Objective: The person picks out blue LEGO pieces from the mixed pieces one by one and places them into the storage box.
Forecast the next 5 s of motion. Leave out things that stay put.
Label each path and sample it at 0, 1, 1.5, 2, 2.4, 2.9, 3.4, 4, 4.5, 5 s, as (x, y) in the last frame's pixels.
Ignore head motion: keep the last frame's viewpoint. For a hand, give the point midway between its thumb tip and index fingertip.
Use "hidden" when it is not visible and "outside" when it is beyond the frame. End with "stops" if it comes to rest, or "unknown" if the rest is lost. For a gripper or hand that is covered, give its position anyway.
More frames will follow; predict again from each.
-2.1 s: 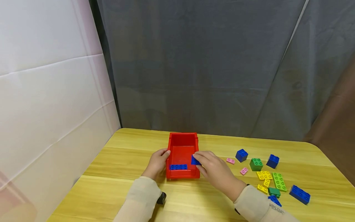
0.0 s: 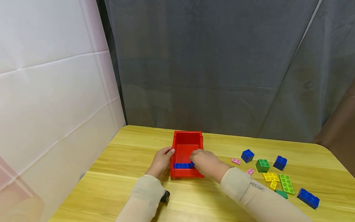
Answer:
right hand: (185, 163) (185, 166) (185, 167) (184, 167) (183, 168) (183, 167) (181, 163) (181, 165) (185, 169) (194, 178)

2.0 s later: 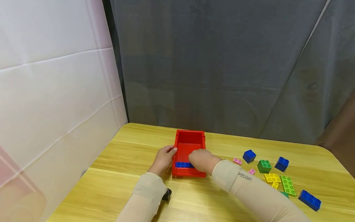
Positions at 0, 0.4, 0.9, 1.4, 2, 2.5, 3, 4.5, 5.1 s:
right hand: (185, 166) (185, 167) (185, 166) (182, 162) (183, 164) (187, 168) (196, 177) (235, 183) (245, 189)

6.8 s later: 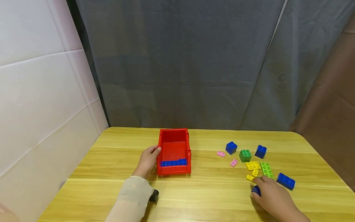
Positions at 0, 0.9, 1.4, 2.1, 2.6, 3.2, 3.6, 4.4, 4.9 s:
small blue LEGO brick: (257, 191) (256, 184) (247, 166) (224, 155) (203, 153) (184, 151) (176, 152) (177, 154) (179, 158)
right hand: (242, 188) (244, 182) (235, 164) (212, 153) (191, 152) (174, 151) (167, 152) (167, 155) (169, 155)

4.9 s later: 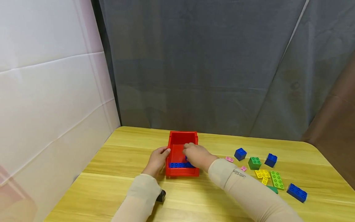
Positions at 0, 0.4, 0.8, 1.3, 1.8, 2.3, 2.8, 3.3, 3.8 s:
right hand: (178, 157) (177, 156) (178, 159) (179, 161) (180, 163) (179, 165) (175, 157) (183, 144) (196, 143)

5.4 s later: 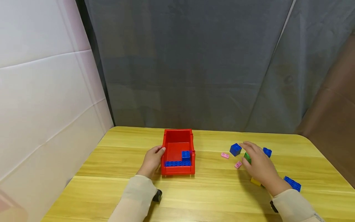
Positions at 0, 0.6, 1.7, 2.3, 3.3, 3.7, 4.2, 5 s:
long blue LEGO brick: (293, 184) (293, 184) (293, 184) (288, 179) (288, 180) (288, 181) (288, 177) (274, 165)
right hand: (232, 150) (247, 157) (269, 168) (271, 177) unknown

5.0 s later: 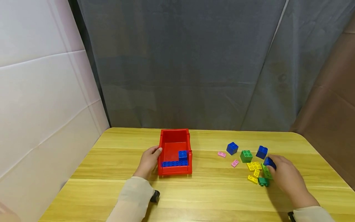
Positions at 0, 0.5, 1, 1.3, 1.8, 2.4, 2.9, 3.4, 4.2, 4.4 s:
long blue LEGO brick: (270, 163) (258, 157) (241, 154) (229, 153) (220, 153) (205, 151) (190, 151) (178, 151) (171, 153) (171, 153)
right hand: (259, 161) (246, 155) (228, 152) (218, 152) (209, 153) (195, 151) (180, 151) (168, 151) (162, 153) (161, 154)

